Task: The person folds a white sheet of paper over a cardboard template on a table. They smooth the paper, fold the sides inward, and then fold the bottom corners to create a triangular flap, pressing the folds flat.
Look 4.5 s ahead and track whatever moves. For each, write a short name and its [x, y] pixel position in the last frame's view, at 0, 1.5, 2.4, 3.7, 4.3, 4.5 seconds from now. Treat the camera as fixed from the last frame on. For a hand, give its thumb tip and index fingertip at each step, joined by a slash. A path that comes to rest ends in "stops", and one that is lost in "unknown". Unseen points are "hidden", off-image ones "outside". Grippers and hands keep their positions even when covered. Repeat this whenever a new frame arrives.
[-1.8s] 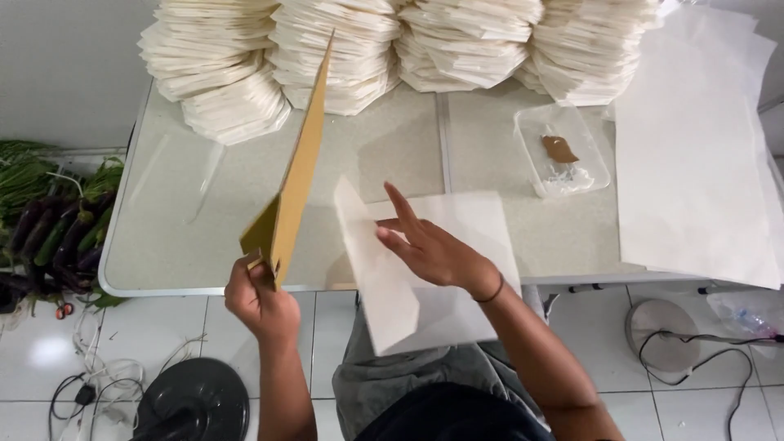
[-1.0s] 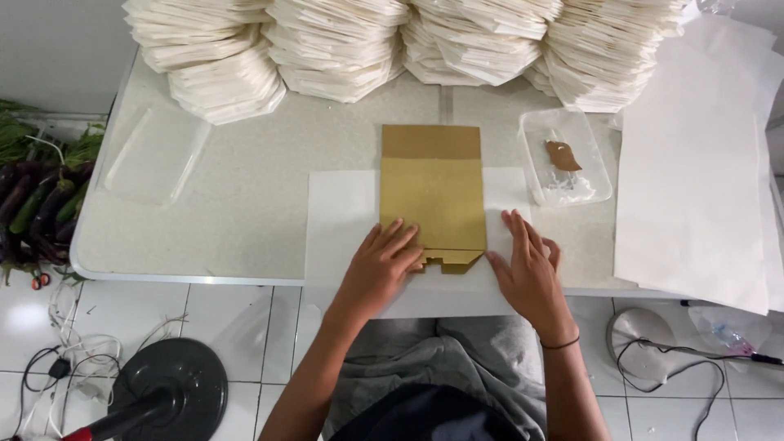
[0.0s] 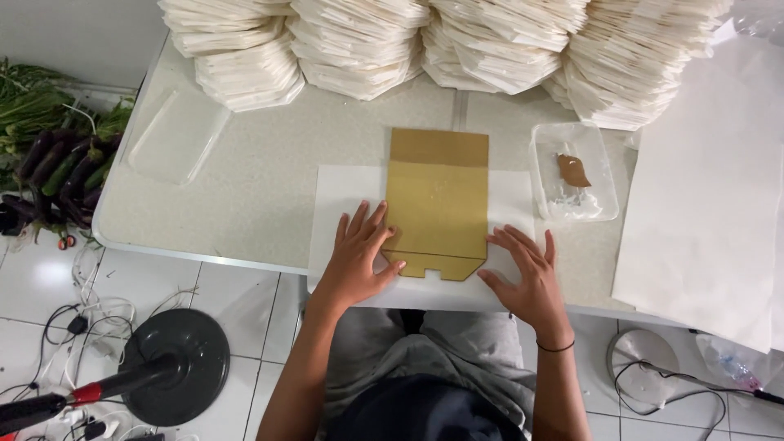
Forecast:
brown cardboard template: [437, 202] [444, 194] [445, 191] [449, 182] stops
white sheet of paper: [424, 239] [432, 227] [433, 225] [434, 215] stops
left hand: [405, 265]/[396, 235] [412, 256]/[402, 225] [411, 253]/[401, 223] [413, 240]/[405, 213] stops
right hand: [475, 273]/[489, 235] [473, 266]/[490, 218] [468, 265]/[497, 213] [474, 260]/[493, 208] stops

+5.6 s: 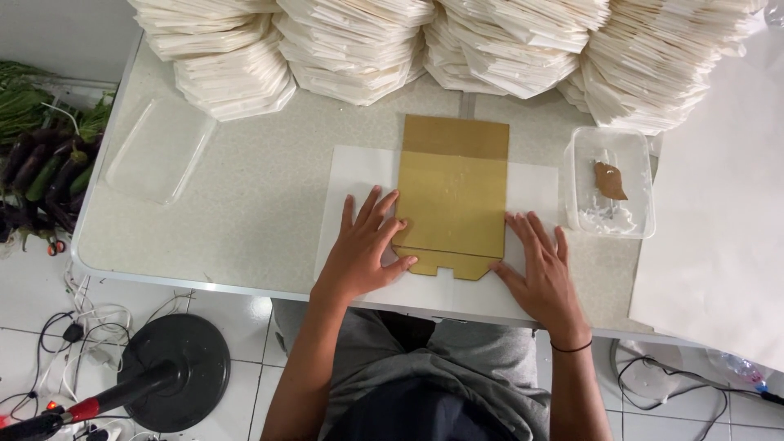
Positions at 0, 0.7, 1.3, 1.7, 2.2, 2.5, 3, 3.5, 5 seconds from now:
left hand: [415, 261]/[405, 230] [414, 260]/[400, 215] [414, 260]/[402, 214] [414, 258]/[403, 213] [413, 259]/[402, 213] [414, 258]/[402, 212] [352, 233]/[312, 217] [353, 245]/[305, 199] [436, 218]/[434, 179]
right hand: [487, 265]/[509, 217] [486, 269]/[503, 218] [486, 269]/[502, 219] [487, 268]/[503, 218] [487, 266]/[501, 217] [487, 265]/[503, 218] [527, 271]/[576, 244] [526, 267]/[585, 239] [456, 233]/[464, 187]

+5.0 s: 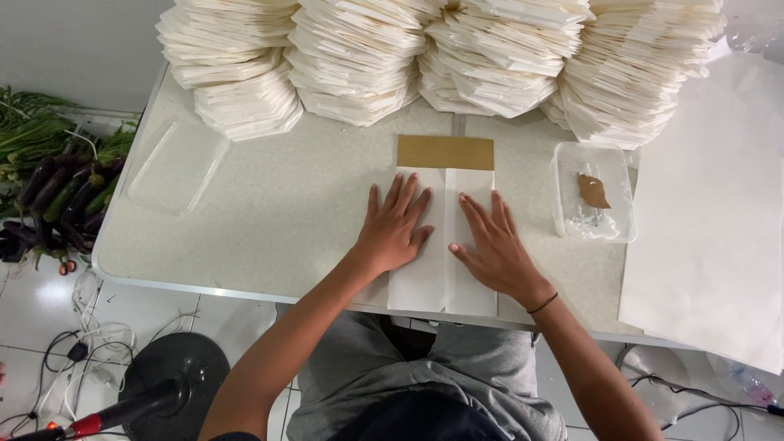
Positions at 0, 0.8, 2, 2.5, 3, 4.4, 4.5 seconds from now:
left hand: [432, 229]/[430, 193] [438, 231]/[432, 192] [433, 232]/[454, 206] stops
right hand: [451, 243]/[458, 201] [441, 230]/[444, 178] [449, 219]/[460, 166] [448, 258]/[460, 200] [450, 350]/[458, 284] [438, 293]/[427, 295] [436, 299]/[428, 298]

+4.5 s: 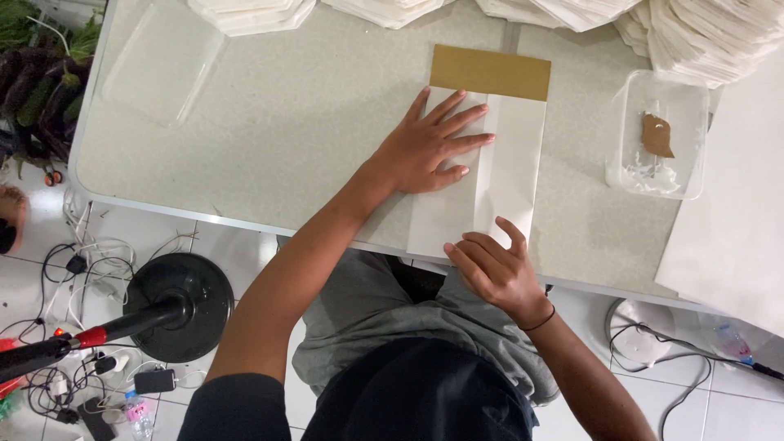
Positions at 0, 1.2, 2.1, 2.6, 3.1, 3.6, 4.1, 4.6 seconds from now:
right hand: [456, 251]/[449, 251] [465, 242]/[444, 239] [468, 242]/[454, 235] [468, 237]/[472, 238] [473, 237]/[464, 241] [471, 242]/[462, 244] [466, 235]/[465, 238] [470, 233]/[467, 232]

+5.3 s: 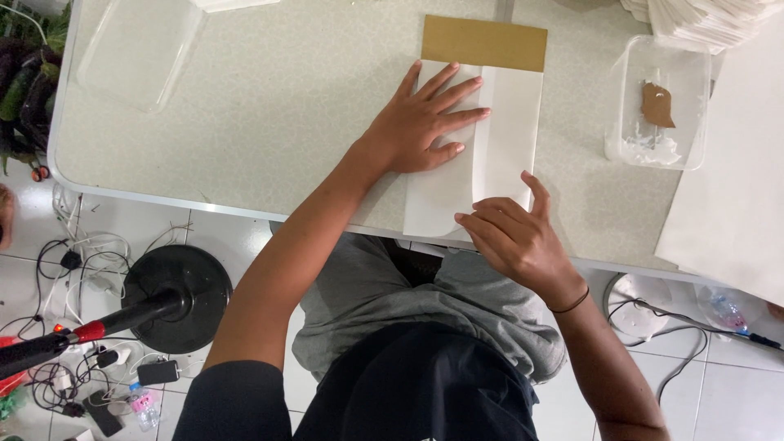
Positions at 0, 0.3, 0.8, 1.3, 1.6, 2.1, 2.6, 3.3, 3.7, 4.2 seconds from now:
left hand: [463, 145]/[488, 112] [462, 146]/[487, 112] [461, 145]/[487, 113] [463, 147]/[487, 114] [461, 146]/[486, 112] [460, 145]/[486, 112] [464, 144]/[486, 110] [465, 150]/[483, 98] [467, 150]/[472, 71] [445, 232]/[454, 144]
right hand: [469, 218]/[461, 218] [471, 221]/[456, 227] [466, 231]/[447, 238] [472, 236]/[462, 246] [494, 243]/[506, 241] [464, 231]/[473, 182] [459, 249]/[486, 168] [460, 147]/[484, 69] [463, 143]/[479, 73] [466, 139]/[478, 73]

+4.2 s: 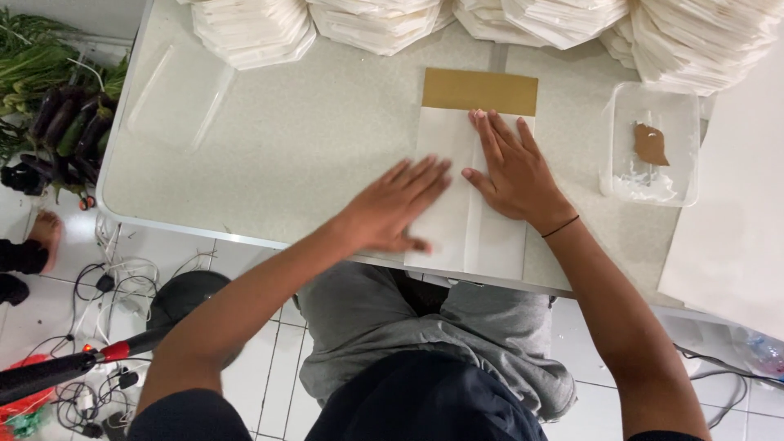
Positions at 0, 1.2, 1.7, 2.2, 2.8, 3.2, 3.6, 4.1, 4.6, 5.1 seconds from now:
white sheet of paper: [469, 192] [464, 189] [468, 185] [485, 188] [488, 188] [488, 185] [489, 186] [481, 187] [475, 187] [474, 187]
left hand: [440, 261]/[451, 180] [434, 212]/[441, 186] [438, 210]/[442, 184] [437, 207]/[445, 181] [441, 206]/[448, 180] [441, 204]/[449, 179] [441, 204]/[449, 179] [441, 208]/[448, 167] [437, 212]/[443, 172] [436, 213]/[443, 173]
right hand: [464, 175]/[473, 118] [472, 285]/[485, 205] [487, 268]/[500, 264] [661, 206]/[714, 183] [626, 198]/[654, 174] [625, 189]/[644, 190] [626, 191]/[649, 181] [614, 149]/[566, 141] [486, 135]/[483, 118] [492, 130]/[481, 124]

